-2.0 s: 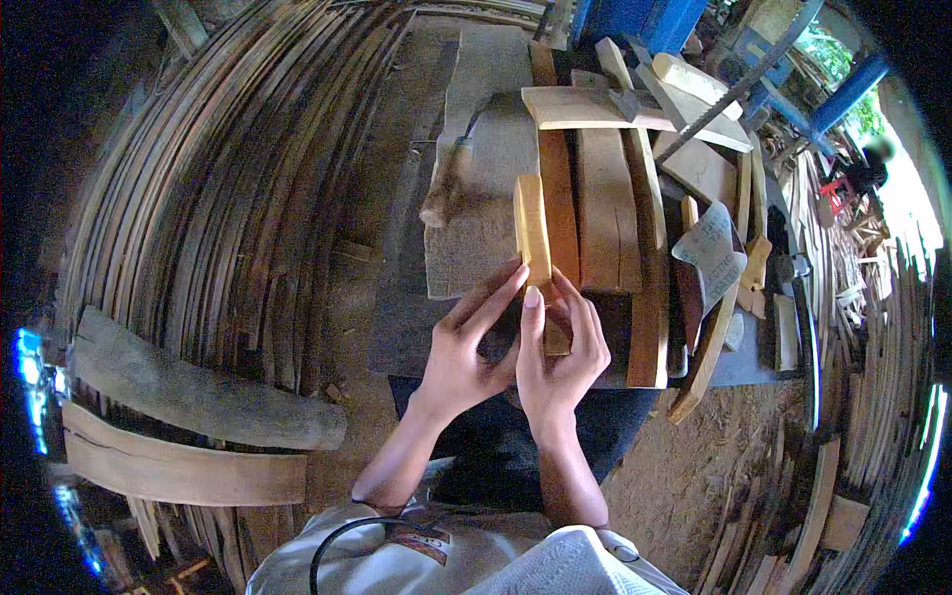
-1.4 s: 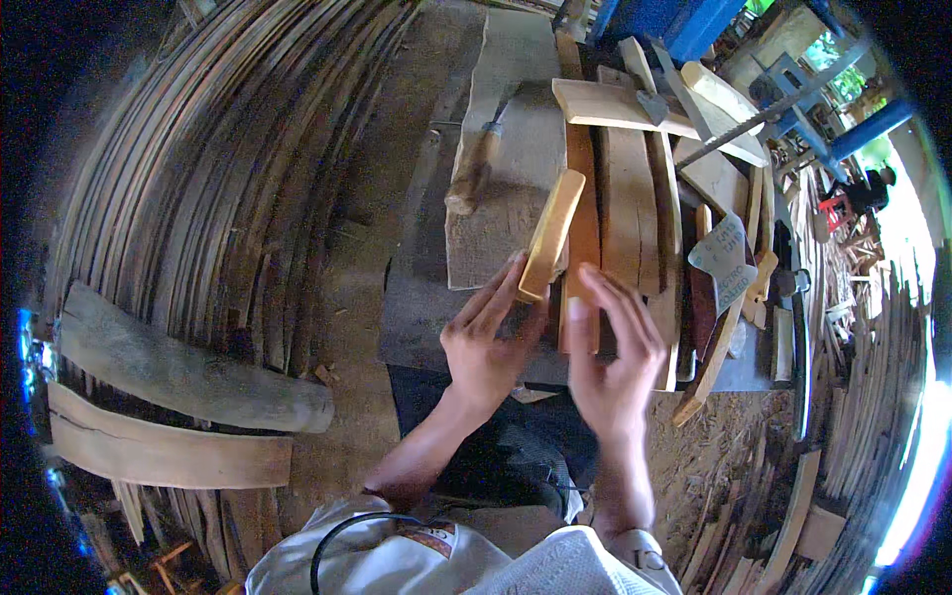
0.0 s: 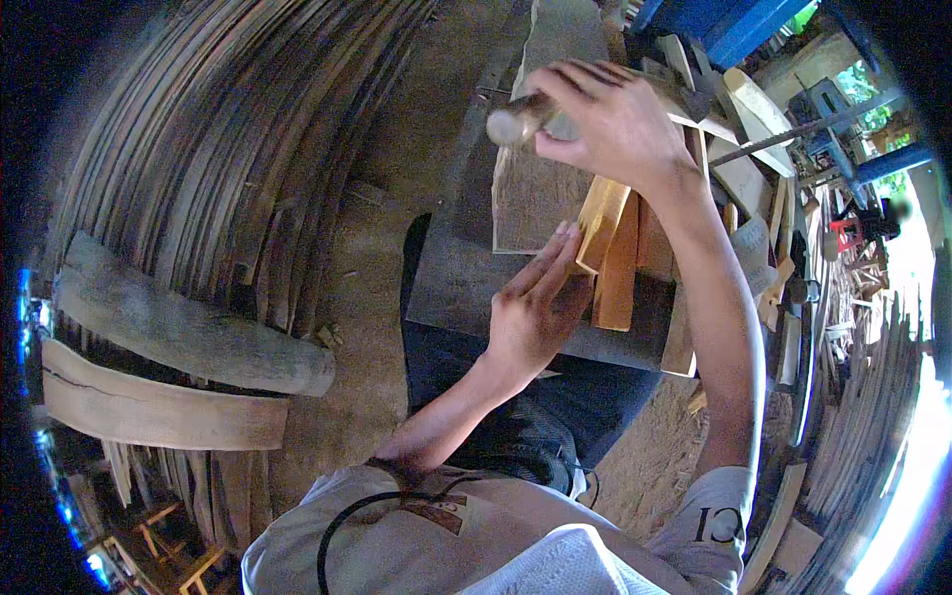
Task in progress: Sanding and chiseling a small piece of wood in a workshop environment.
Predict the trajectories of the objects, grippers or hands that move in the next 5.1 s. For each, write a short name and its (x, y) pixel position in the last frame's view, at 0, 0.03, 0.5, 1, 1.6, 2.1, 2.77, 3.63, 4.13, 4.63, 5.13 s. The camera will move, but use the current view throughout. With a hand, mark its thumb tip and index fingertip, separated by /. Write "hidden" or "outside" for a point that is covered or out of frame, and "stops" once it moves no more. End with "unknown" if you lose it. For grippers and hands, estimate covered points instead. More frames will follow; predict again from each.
small light wooden block: (599, 223) (600, 222) (597, 209) (595, 210) (593, 209) (590, 212) (589, 206) (596, 209) (596, 209) (590, 186) (593, 183)
wooden-handled chisel: (533, 113) (536, 109) (752, 216) (721, 319) (665, 327) (632, 326) (633, 274) (614, 329) (385, 254) (582, 340) (605, 333)
left hand: (584, 284)/(574, 227) (584, 285)/(574, 228) (581, 274)/(571, 228) (581, 275)/(567, 229) (583, 277)/(572, 232) (579, 281)/(567, 234) (578, 282)/(565, 229) (532, 322)/(524, 277) (365, 277)/(335, 241) (559, 371)/(550, 348) (592, 356)/(582, 325)
right hand: (550, 129)/(544, 90) (550, 125)/(553, 82) (728, 222)/(781, 208) (728, 360)/(748, 340) (645, 376)/(665, 346) (618, 368)/(622, 350) (601, 302)/(619, 278) (541, 381)/(570, 382) (547, 300)/(632, 258) (539, 264)/(596, 218) (539, 271)/(605, 220)

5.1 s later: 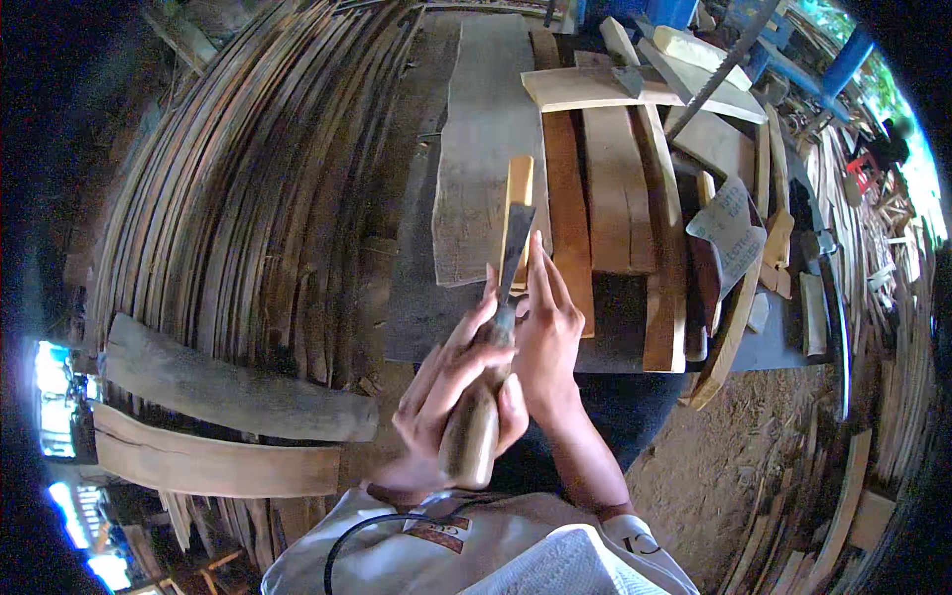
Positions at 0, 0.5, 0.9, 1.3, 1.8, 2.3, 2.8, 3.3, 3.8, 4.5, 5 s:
small light wooden block: (519, 196) (517, 203) (517, 221) (517, 224) (517, 224) (517, 224) (525, 218) (619, 253) (602, 302) (593, 296) (625, 247)
wooden-handled chisel: (492, 345) (478, 347) (437, 257) (475, 144) (480, 161) (491, 166) stops
sandpaper sheet with blue-printed backing: (724, 238) (724, 238) (724, 238) (724, 238) (724, 238) (724, 238) (724, 234) (729, 190) (575, 211) (563, 200) (633, 151)
left hand: (512, 369)/(498, 340) (482, 392)/(472, 356) (472, 251)/(460, 226) (510, 144)/(503, 133) (488, 183)/(498, 138) (475, 193)/(468, 147) (540, 278)/(510, 235) (612, 317)/(598, 260) (604, 320)/(596, 271) (599, 312)/(596, 263) (622, 286)/(601, 243)
right hand: (497, 293)/(542, 229) (490, 290)/(536, 233) (496, 280)/(543, 236) (521, 310)/(585, 257) (655, 317)/(691, 280) (701, 283)/(746, 269) (708, 278)/(717, 262) (725, 291)/(731, 274) (638, 298)/(599, 266) (636, 285)/(600, 273) (674, 244)/(667, 223)

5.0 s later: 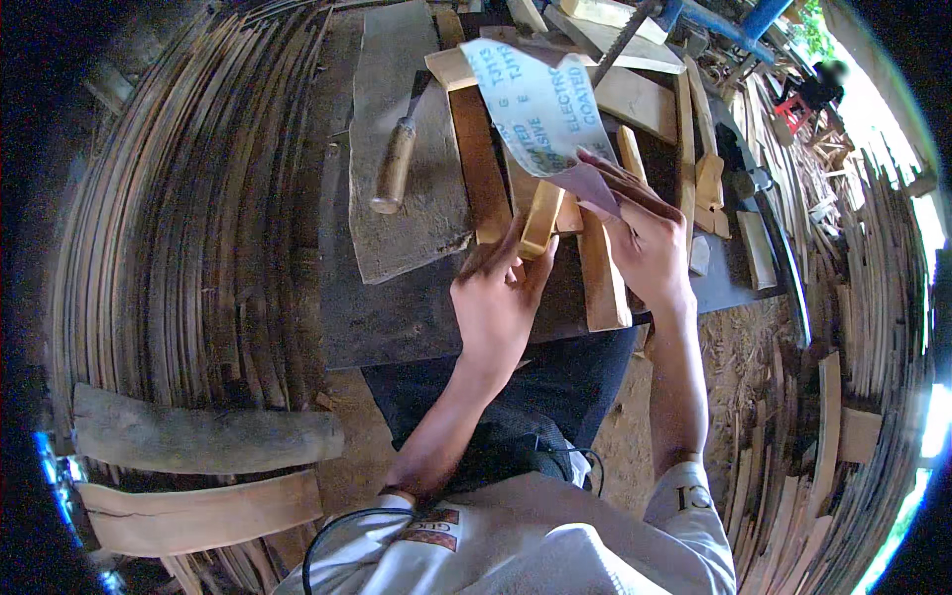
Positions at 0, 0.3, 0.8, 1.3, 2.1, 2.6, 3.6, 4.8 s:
small light wooden block: (543, 213) (556, 213) (556, 213) (526, 242) (544, 211) (556, 192) (551, 218) (551, 218)
wooden-handled chisel: (400, 146) (400, 146) (400, 146) (400, 146) (400, 146) (400, 146) (400, 146) (554, 208)
sandpaper sheet with blue-printed backing: (538, 116) (546, 124) (455, 153) (526, 160) (543, 172) (440, 127) (582, 182) (656, 153)
left hand: (549, 253)/(520, 214) (515, 287)/(476, 230) (444, 235)/(470, 207) (515, 226)/(514, 216) (523, 227)/(537, 231) (419, 168)/(410, 175) (500, 240)/(510, 195) (523, 254)/(533, 185)
right hand: (595, 202)/(584, 182) (602, 220)/(602, 202) (544, 247)/(619, 162) (508, 246)/(550, 218) (518, 246)/(556, 219) (553, 246)/(576, 203) (625, 268)/(627, 239) (525, 258)/(525, 191)

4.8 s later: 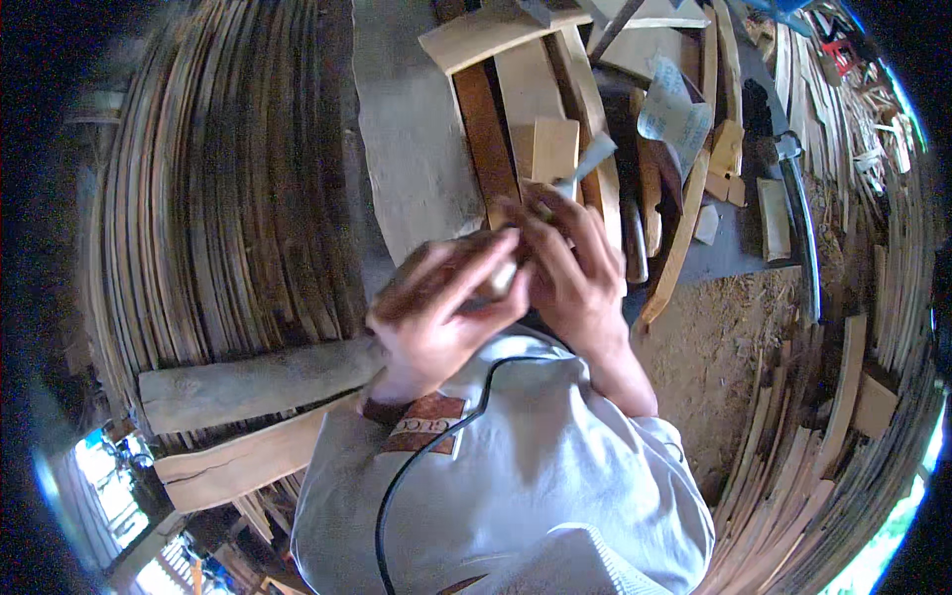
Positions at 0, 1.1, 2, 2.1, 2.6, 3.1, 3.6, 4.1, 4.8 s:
wooden-handled chisel: (547, 208) (596, 311) (581, 297) (589, 277) (574, 250) (502, 265) (518, 241) (533, 239) (469, 215)
left hand: (513, 267)/(512, 224) (581, 234)/(527, 173) (574, 238)/(531, 185) (581, 236)/(539, 179) (563, 277)/(560, 231) (513, 295)/(507, 293) (524, 279)/(538, 267) (543, 275)/(555, 263) (481, 238)/(473, 228)
right hand: (521, 256)/(515, 205) (589, 371)/(591, 378) (559, 373)/(570, 353) (561, 342)/(576, 329) (567, 310)/(558, 286) (564, 241)/(565, 213) (554, 238)/(557, 214) stops

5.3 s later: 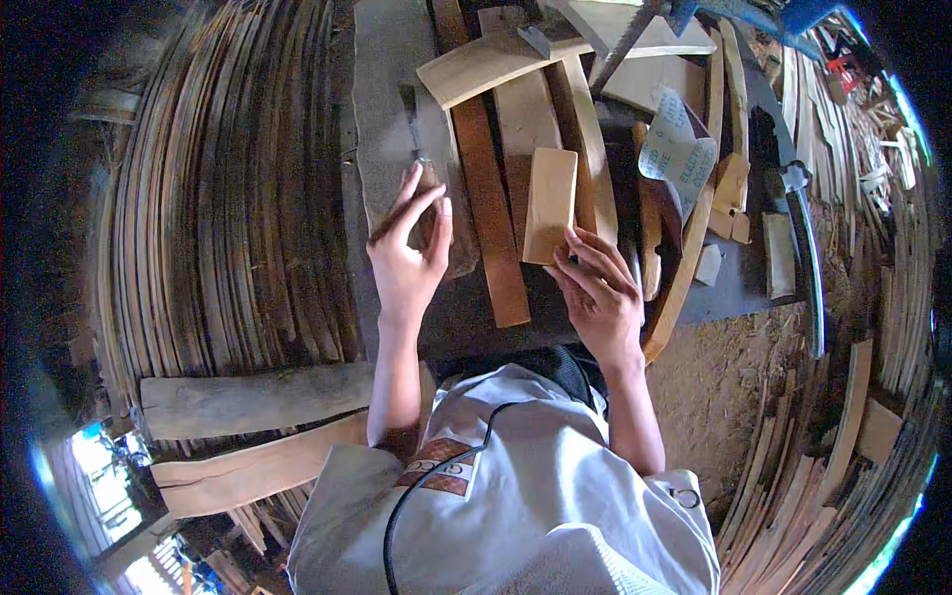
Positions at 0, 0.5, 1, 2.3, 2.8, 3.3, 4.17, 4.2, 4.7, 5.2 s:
small light wooden block: (550, 205) (550, 206) (550, 206) (533, 229) (530, 225) hidden hidden hidden hidden (610, 243)
sandpaper sheet with blue-printed backing: (677, 155) (677, 155) (678, 154) (557, 140) (553, 118) (538, 198) (555, 207) (556, 208) (584, 208) (570, 163)
left hand: (441, 204)/(437, 187) (453, 212)/(433, 177) (585, 279)/(536, 212) (564, 269)/(460, 203) (571, 265)/(473, 202) (550, 285)/(559, 230) (577, 275)/(587, 251) (580, 275)/(592, 252) (585, 266)/(602, 258) (579, 220)/(591, 211)
right hand: (558, 270)/(557, 253) (662, 235)/(707, 205) (681, 228)/(684, 207) (612, 213)/(569, 179) (606, 206)/(574, 172) (619, 271)/(621, 278) (565, 281)/(610, 249) (569, 282)/(613, 252) (587, 284)/(630, 249) (593, 273)/(633, 245)

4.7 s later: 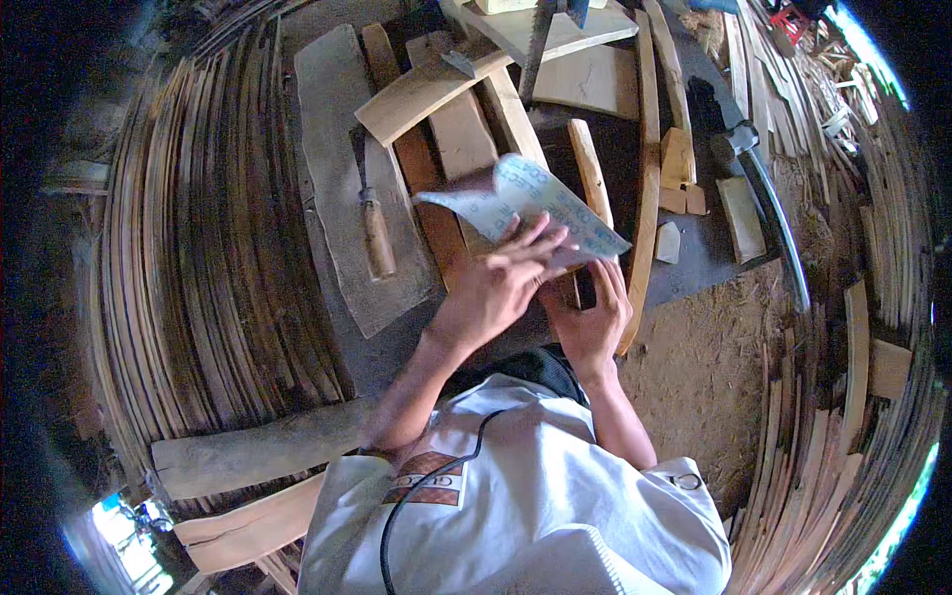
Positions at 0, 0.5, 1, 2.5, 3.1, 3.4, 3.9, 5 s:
small light wooden block: hidden (556, 242) (558, 224) (466, 221) (466, 221) (466, 221) (481, 215) (488, 215)
wooden-handled chisel: (372, 208) (372, 208) (372, 208) (353, 227) (516, 257) (628, 285) (548, 330) (528, 302)
sandpaper sheet with blue-printed backing: (531, 213) (512, 171) (456, 132) stops
left hand: (542, 268)/(557, 257) (529, 225)/(540, 214) (468, 207)/(422, 144) (360, 263)/(332, 248) (505, 350)/(494, 321) (533, 339)/(498, 260) (536, 264)/(453, 209) (533, 258)/(465, 207)
right hand: (549, 285)/(585, 243) (552, 273)/(586, 238) (585, 272)/(603, 260) (499, 262)/(528, 232) (514, 277)/(535, 245) (612, 261)/(623, 253) (539, 327)/(538, 318) (515, 289)/(519, 279)

